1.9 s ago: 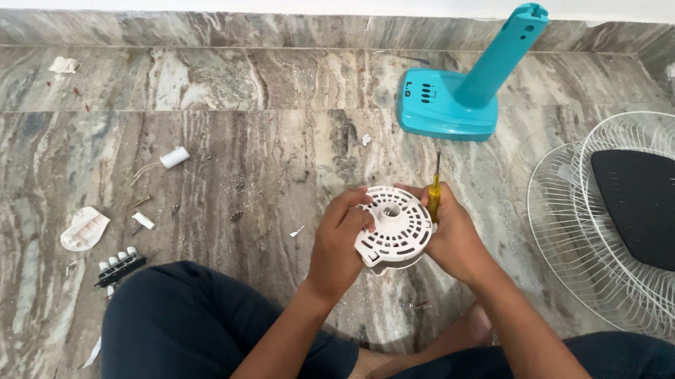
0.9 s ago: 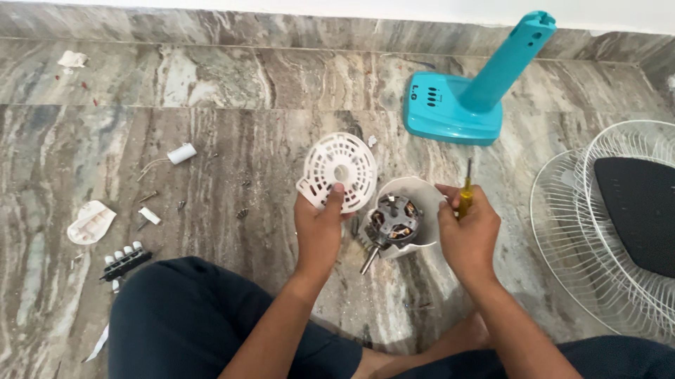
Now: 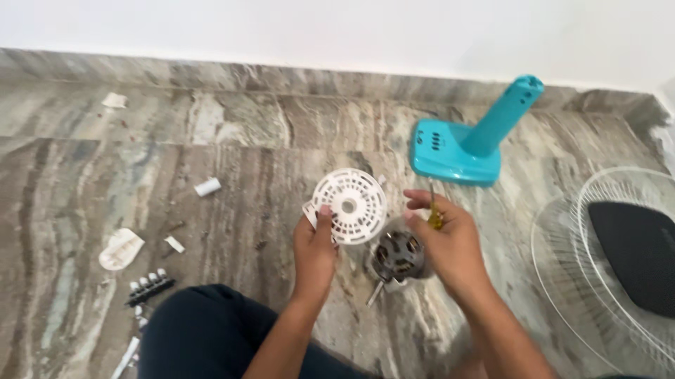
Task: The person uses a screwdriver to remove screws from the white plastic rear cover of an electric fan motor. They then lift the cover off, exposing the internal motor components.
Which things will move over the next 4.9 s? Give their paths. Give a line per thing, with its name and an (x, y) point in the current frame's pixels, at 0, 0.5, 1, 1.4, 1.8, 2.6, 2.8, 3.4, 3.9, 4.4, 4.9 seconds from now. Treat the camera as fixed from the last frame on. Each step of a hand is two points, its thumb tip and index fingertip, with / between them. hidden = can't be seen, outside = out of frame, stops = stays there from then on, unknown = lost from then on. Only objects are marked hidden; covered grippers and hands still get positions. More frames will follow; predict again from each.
white round vented motor cover: (349, 206) (291, 177) (281, 154) (272, 146) stops
yellow-handled screwdriver: (435, 214) (346, 179) (320, 163) (314, 157) (302, 159) (517, 211) (517, 217) (485, 247) (463, 241) (459, 266) (441, 278)
metal fan motor: (399, 256) (399, 256) (399, 256) (399, 256) (399, 256) (399, 256) (402, 258) (421, 267) (426, 268) (409, 263) (402, 261)
white cup-shaped motor housing: (407, 248) (407, 248) (407, 248) (407, 248) (407, 248) (407, 248) (407, 248) (407, 248) (436, 264) (416, 260) (409, 256)
left hand: (325, 206)/(341, 208) (264, 180)/(271, 182) (263, 166)/(252, 153) (255, 157)/(248, 147) (260, 160)/(255, 150) (348, 231)/(344, 215) (395, 261)/(377, 227) (409, 259)/(411, 246) (419, 267)/(425, 259) (407, 247)/(404, 243) (397, 240)/(390, 238)
right hand: (407, 213)/(406, 195) (319, 180)/(320, 177) (305, 157)/(306, 155) (300, 155)/(302, 151) (287, 155)/(289, 151) (495, 213)/(482, 206) (498, 222)/(485, 212) (463, 256)/(457, 246) (449, 246)/(446, 236) (431, 267)/(432, 253) (424, 292)/(422, 276)

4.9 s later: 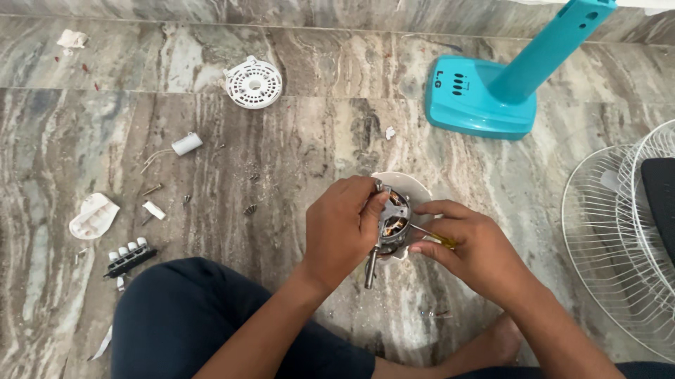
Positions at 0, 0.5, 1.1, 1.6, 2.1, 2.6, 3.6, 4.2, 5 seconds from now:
yellow-handled screwdriver: (437, 237) (428, 242) (436, 235) (437, 223) (446, 220) (442, 224) (438, 229) (440, 226) (491, 198)
metal fan motor: (390, 218) (384, 216) (387, 210) (390, 216) (380, 209) (379, 214) (362, 207) (371, 208) (352, 194)
white cup-shaped motor housing: (402, 211) (398, 212) (396, 223) (409, 226) (408, 228) (407, 232) (397, 222) (403, 218) (460, 163)
left hand: (385, 193)/(377, 191) (379, 183)/(372, 185) (372, 184)/(375, 185) (371, 183)/(378, 185) (342, 163)/(354, 170) (349, 172)/(359, 178) (321, 159)/(334, 165) (334, 161)/(346, 170) (307, 155)/(321, 160)
right hand: (416, 252)/(416, 234) (398, 260)/(411, 242) (396, 255)/(446, 167) (398, 266)/(428, 157) (406, 272)/(420, 171) (414, 271)/(413, 181) (403, 259)/(419, 190) (405, 251)/(422, 191) (448, 208)/(494, 172)

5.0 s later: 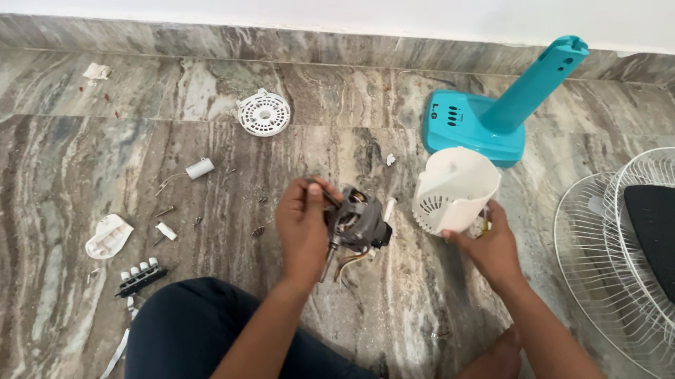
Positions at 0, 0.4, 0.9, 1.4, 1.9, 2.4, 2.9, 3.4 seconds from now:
yellow-handled screwdriver: (484, 225) (477, 222) (400, 165) (375, 132) (419, 204) (498, 257) (451, 269) (452, 279)
metal fan motor: (356, 220) (365, 227) (330, 197) (322, 182) (346, 189) (375, 239) (378, 233) (396, 257)
white cup-shaped motor housing: (455, 192) (448, 195) (368, 141) (347, 96) (355, 94) stops
left hand: (316, 184)/(328, 189) (350, 195)/(357, 199) (309, 173)/(318, 174) (306, 159)/(314, 162) (363, 191)/(336, 159) (366, 227)/(365, 215) (369, 252)/(364, 216) (364, 262)/(368, 240)
right hand: (445, 234)/(487, 201) (438, 229)/(470, 197) (363, 174)/(393, 149) (348, 136)/(375, 118) (403, 220)/(409, 199) (470, 271)/(472, 247) (436, 287)/(436, 265) (437, 294)/(439, 270)

